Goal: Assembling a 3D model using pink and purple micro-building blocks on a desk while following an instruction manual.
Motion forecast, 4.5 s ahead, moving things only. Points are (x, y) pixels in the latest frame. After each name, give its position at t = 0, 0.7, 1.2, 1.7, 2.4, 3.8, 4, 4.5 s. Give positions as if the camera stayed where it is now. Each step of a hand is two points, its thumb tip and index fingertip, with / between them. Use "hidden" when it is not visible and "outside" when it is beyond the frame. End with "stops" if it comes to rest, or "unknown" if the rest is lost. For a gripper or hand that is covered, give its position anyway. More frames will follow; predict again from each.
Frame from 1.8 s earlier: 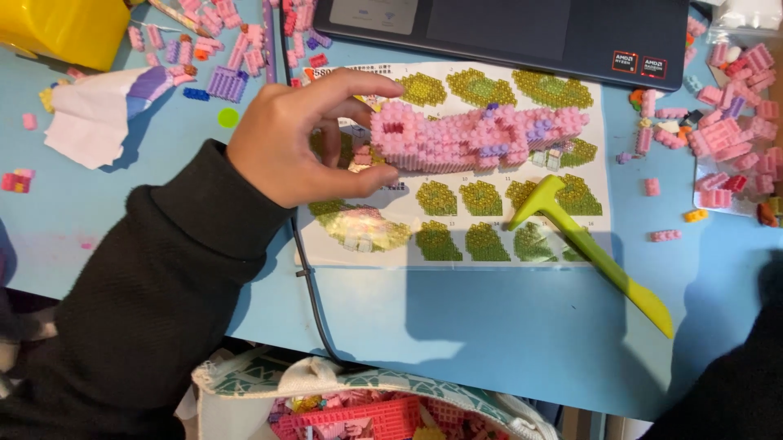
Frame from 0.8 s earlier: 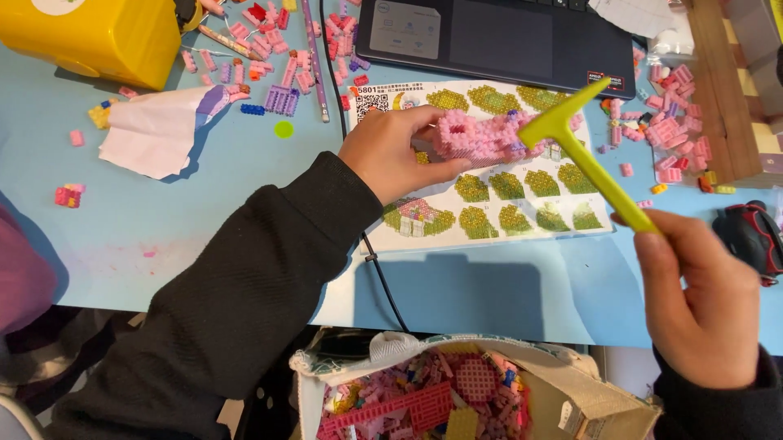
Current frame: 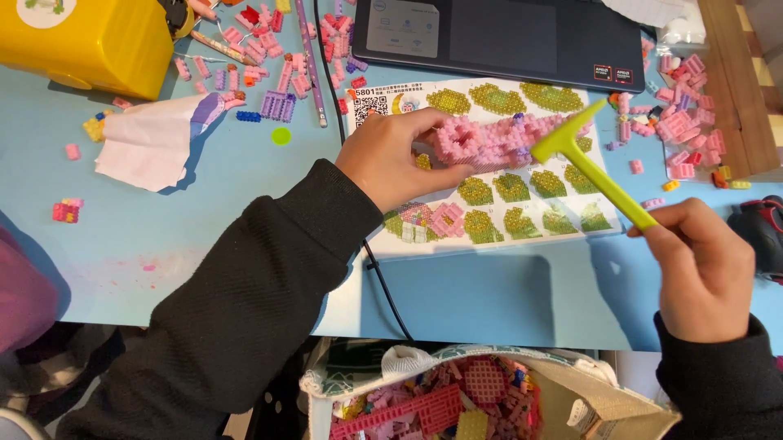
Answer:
pink micro-block model: (504, 142) (515, 138) (486, 137) (475, 139) (490, 130) (483, 128) (491, 131) (498, 131)
green plastic hammer tool: (599, 178) (561, 185) stops
ring-shaped pink block section: (447, 220) (447, 220) (495, 138) (463, 115) (455, 124) (450, 131) (457, 134) (465, 147)
left hand: (470, 172)/(453, 141) (472, 169)/(457, 131) (467, 168)/(460, 128) (472, 159)/(460, 120) (470, 157)/(456, 121) (453, 143)/(464, 97) (463, 152)/(475, 106) (476, 167)/(488, 102)
right hand: (656, 227)/(636, 233) (475, 256)/(481, 213) (494, 155)/(488, 126) (480, 105)/(461, 90) (470, 125)/(456, 92) (469, 154)/(465, 97) (472, 162)/(473, 102) (478, 170)/(494, 94)

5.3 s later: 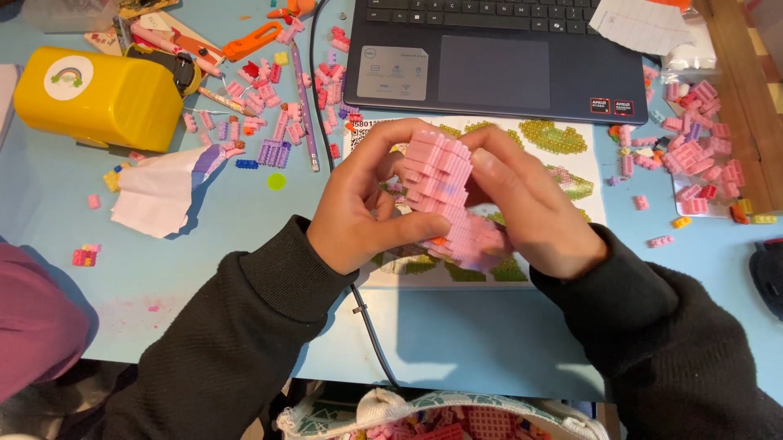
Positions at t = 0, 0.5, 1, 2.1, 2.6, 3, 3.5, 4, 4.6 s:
pink micro-block model: (447, 199) (443, 204) (448, 208) (461, 158) (469, 164) stops
green plastic hammer tool: (541, 235) (541, 235) (541, 235) (541, 235) (594, 272) (589, 250) (648, 237) (690, 234) (690, 234)
ring-shaped pink block section: (437, 154) (445, 170) (445, 177) (405, 139) (405, 142) (407, 141) (414, 138) stops
left hand: (445, 222)/(434, 140) (441, 219)/(443, 147) (444, 230)/(438, 151) (401, 163)/(410, 120) (400, 162)/(407, 122) (407, 166)/(401, 104) (376, 147)/(352, 87) (379, 164)/(377, 122) (354, 205)/(353, 175)
right hand: (475, 154)/(451, 165) (446, 215)/(462, 154) (447, 238)/(465, 146) (486, 200)/(501, 139) (565, 260)/(579, 239) (589, 259)/(596, 252) (659, 249)/(660, 251) (572, 301)/(583, 243) (559, 315)/(588, 238)

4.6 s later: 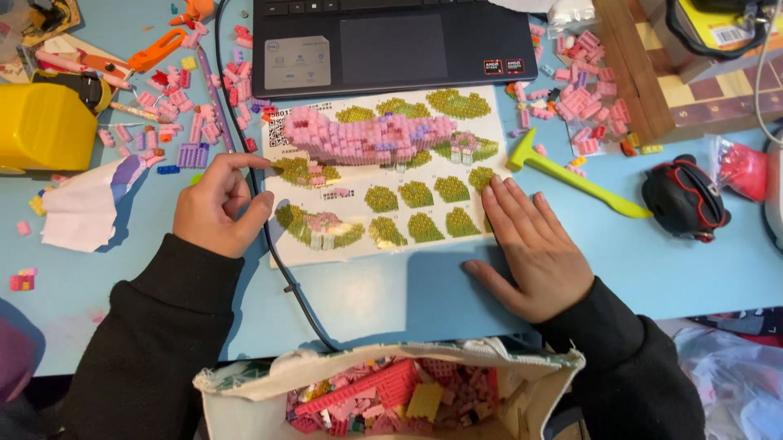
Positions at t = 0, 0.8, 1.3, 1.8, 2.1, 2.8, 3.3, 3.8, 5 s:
narrow pink micro brick: hidden hidden hidden hidden hidden (549, 138) (386, 223) (374, 244) (355, 208)
left hand: (269, 197)/(264, 168) (323, 231)/(326, 206) (338, 226)/(335, 215) (329, 208)/(333, 198) (329, 208)/(334, 196) (326, 212)/(332, 203) (368, 233)/(376, 212) (372, 249)/(363, 244) (353, 214)/(360, 199)
right hand: (471, 269)/(483, 194) (485, 263)/(507, 200) (487, 263)/(500, 209) (540, 232)/(547, 206) (596, 155)/(600, 143) (555, 141)/(562, 130) (397, 219)/(394, 223) (382, 239)/(379, 237) (516, 132)/(521, 134)

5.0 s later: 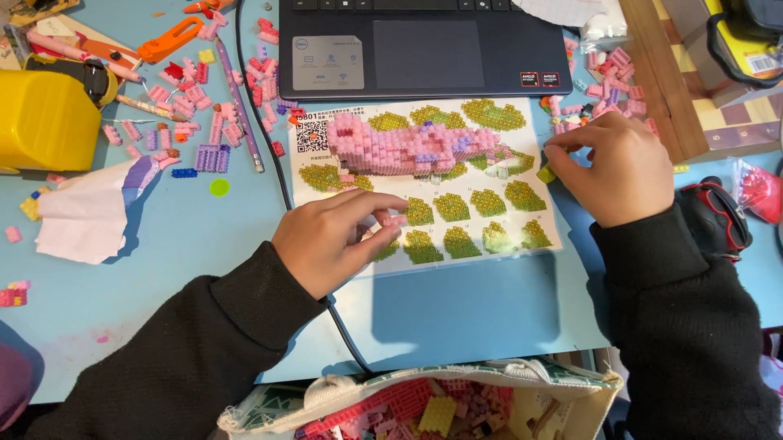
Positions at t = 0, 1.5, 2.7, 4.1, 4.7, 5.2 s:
narrow pink micro brick: (398, 220) (421, 202) (405, 209) (457, 200) stops
tiny purple micro brick: hidden (431, 190) (492, 207) (460, 188) stops
left hand: (396, 226)/(402, 210) (418, 219)/(422, 197) (400, 223)/(404, 207) (458, 212)/(458, 203) stops
right hand: (552, 145)/(555, 147) (438, 190)/(429, 173) (505, 206)/(480, 197) (470, 192)/(457, 181) stops

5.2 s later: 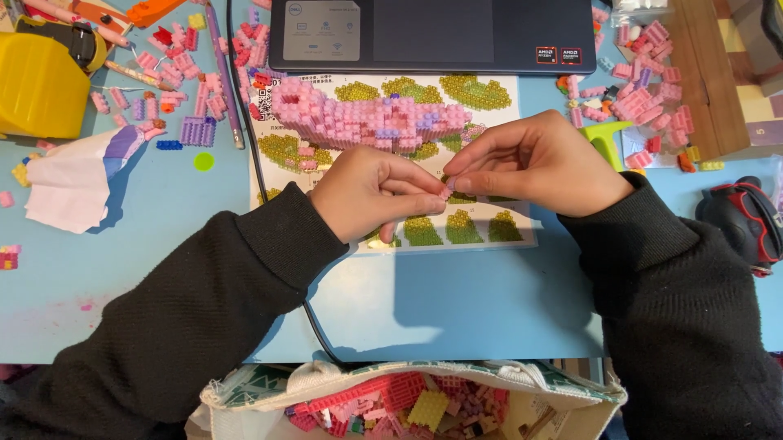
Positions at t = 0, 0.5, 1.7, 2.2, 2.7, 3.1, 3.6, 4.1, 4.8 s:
narrow pink micro brick: (444, 193) (444, 195) (442, 203) (433, 215) (435, 215) (397, 182) (220, 92) (194, 71) (423, 172)
tiny purple micro brick: (450, 182) (449, 185) (500, 175) (500, 175) (500, 175) (500, 175) (500, 175) hidden hidden
left hand: (443, 206)/(445, 197) (442, 208)/(445, 198) (438, 215)/(440, 209) (430, 224)/(428, 222) (427, 225)/(433, 218) (388, 198)/(400, 184) (221, 102)/(218, 81) (200, 88)/(195, 74) (417, 184)/(426, 176)
right hand: (461, 188)/(446, 172) (459, 189)/(447, 174) (604, 88)/(596, 91) (660, 93)/(636, 86) (682, 83)/(674, 70) (705, 88)/(692, 69) (714, 91)/(702, 53) (374, 190)/(357, 168) (441, 161)/(436, 176)

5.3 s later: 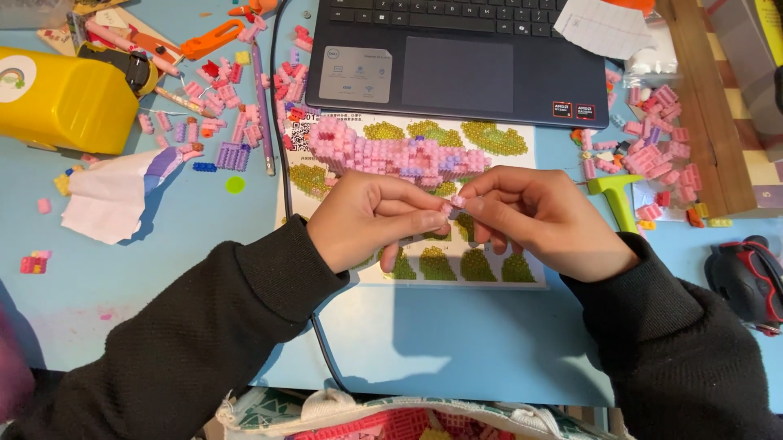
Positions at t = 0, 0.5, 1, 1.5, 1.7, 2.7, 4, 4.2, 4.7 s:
narrow pink micro brick: (445, 209) (443, 213) (443, 213) (445, 209) (445, 210) (441, 197) (458, 201) (465, 193) (470, 189)
tiny purple micro brick: hidden hidden hidden hidden hidden (518, 218) (450, 194) (441, 182) (439, 210)
small pink micro brick: (459, 202) (452, 207) (451, 209) (450, 206) (450, 205) (444, 199) (460, 199) (470, 188) (476, 184)
left hand: (439, 217)/(447, 212) (437, 223)/(443, 217) (438, 223)/(447, 214) (440, 219)/(446, 210) (443, 221)/(450, 211) (431, 204)/(437, 199) (444, 209)/(448, 192) (434, 200)/(439, 184) (432, 214)/(436, 202)
right hand: (470, 204)/(459, 213) (463, 211)/(452, 218) (461, 213)/(451, 218) (460, 210)/(450, 213) (458, 209)/(455, 215) (521, 225)/(517, 213) (455, 213)/(447, 201) (468, 199)/(461, 199) (476, 207)/(465, 196)

